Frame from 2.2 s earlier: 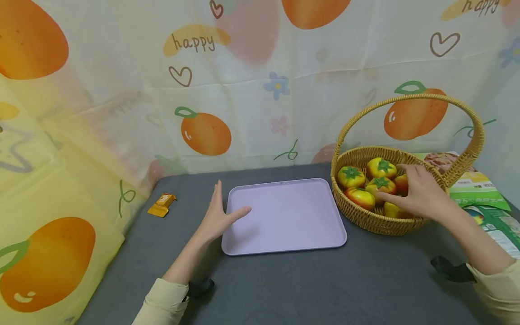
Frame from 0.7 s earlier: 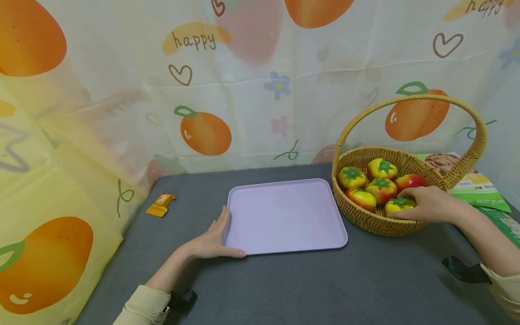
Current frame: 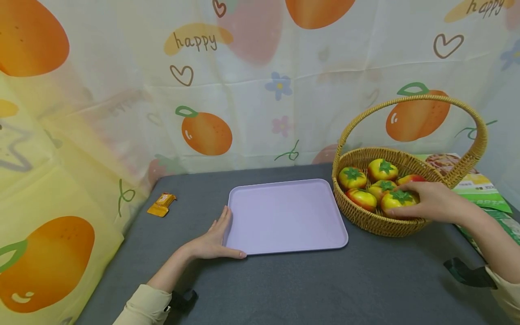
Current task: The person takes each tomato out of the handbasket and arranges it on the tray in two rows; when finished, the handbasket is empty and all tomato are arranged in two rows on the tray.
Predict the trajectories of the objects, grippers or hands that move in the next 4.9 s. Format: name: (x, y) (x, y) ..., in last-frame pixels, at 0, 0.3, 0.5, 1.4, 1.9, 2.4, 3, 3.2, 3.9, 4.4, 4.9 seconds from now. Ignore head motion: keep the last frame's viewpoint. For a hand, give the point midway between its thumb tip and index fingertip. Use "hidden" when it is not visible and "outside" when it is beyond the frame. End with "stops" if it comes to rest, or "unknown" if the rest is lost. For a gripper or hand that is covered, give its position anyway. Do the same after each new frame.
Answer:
yellow-red tomato: (398, 202) (393, 197) (385, 193) (339, 184) (311, 188) (288, 193) (267, 195) (262, 195) (251, 195) stops
right hand: (386, 201) (379, 194) (372, 189) (328, 181) (299, 185) (277, 190) (258, 192) (253, 192) (242, 192) stops

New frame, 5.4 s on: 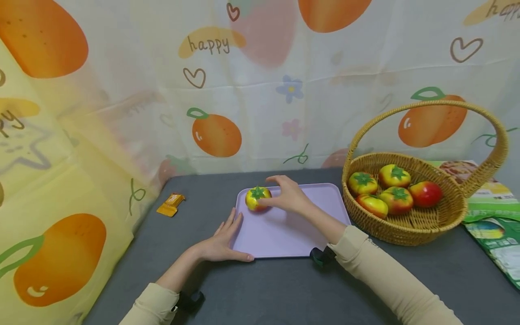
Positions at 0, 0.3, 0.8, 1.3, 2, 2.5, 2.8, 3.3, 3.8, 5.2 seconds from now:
yellow-red tomato: (372, 207) (372, 207) (372, 207) (372, 207) (372, 207) (372, 207) (372, 205) (372, 205) (374, 204) (363, 188)
right hand: (258, 191) (266, 189) (288, 189) (316, 188) (360, 189) (362, 196) (360, 197) (358, 202) (359, 200) (350, 180)

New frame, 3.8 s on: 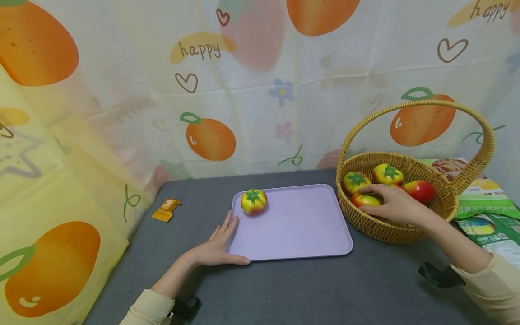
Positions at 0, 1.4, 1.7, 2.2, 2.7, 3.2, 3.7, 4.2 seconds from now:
yellow-red tomato: (366, 203) (354, 187) (341, 188) (320, 191) (308, 193) (296, 194) (290, 195) (287, 196)
right hand: (353, 200) (343, 181) (332, 181) (311, 185) (298, 187) (287, 188) (280, 191) (276, 192)

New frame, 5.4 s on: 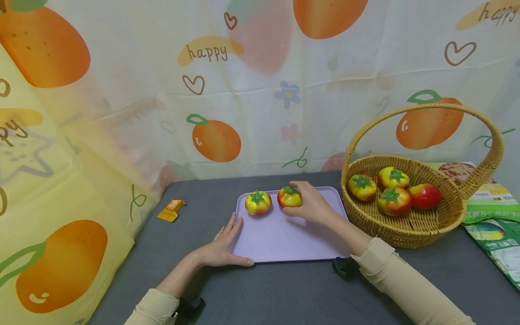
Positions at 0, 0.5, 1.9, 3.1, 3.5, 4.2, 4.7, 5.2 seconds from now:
yellow-red tomato: (394, 201) (394, 201) (394, 201) (392, 201) (392, 201) (385, 199) (377, 197) (369, 194)
right hand: (282, 196) (289, 193) (361, 188) (379, 197) (379, 196) (372, 195) (364, 193) (356, 191)

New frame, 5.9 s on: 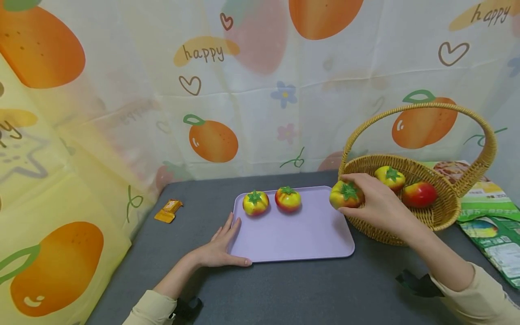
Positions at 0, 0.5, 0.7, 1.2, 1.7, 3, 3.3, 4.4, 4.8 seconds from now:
yellow-red tomato: (346, 196) (327, 201) (322, 202) (316, 202) stops
right hand: (335, 194) (317, 199) (311, 199) (304, 200) (306, 196) (309, 192) (319, 190) (352, 183) (352, 184)

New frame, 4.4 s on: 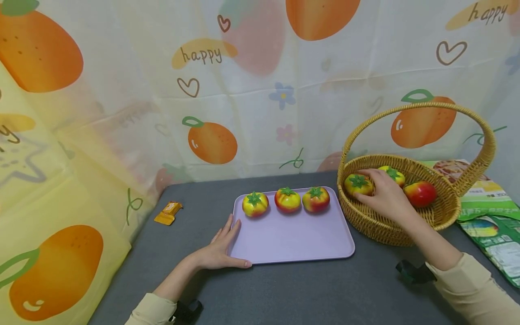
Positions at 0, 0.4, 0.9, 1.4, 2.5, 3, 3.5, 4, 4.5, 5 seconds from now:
yellow-red tomato: (358, 186) (358, 185) (357, 185) (357, 186) (363, 188) (363, 189) (351, 190) (328, 201) (307, 212) (288, 223)
right hand: (351, 183) (352, 184) (350, 184) (350, 184) (354, 186) (354, 187) (344, 190) (321, 201) (300, 211) (281, 222)

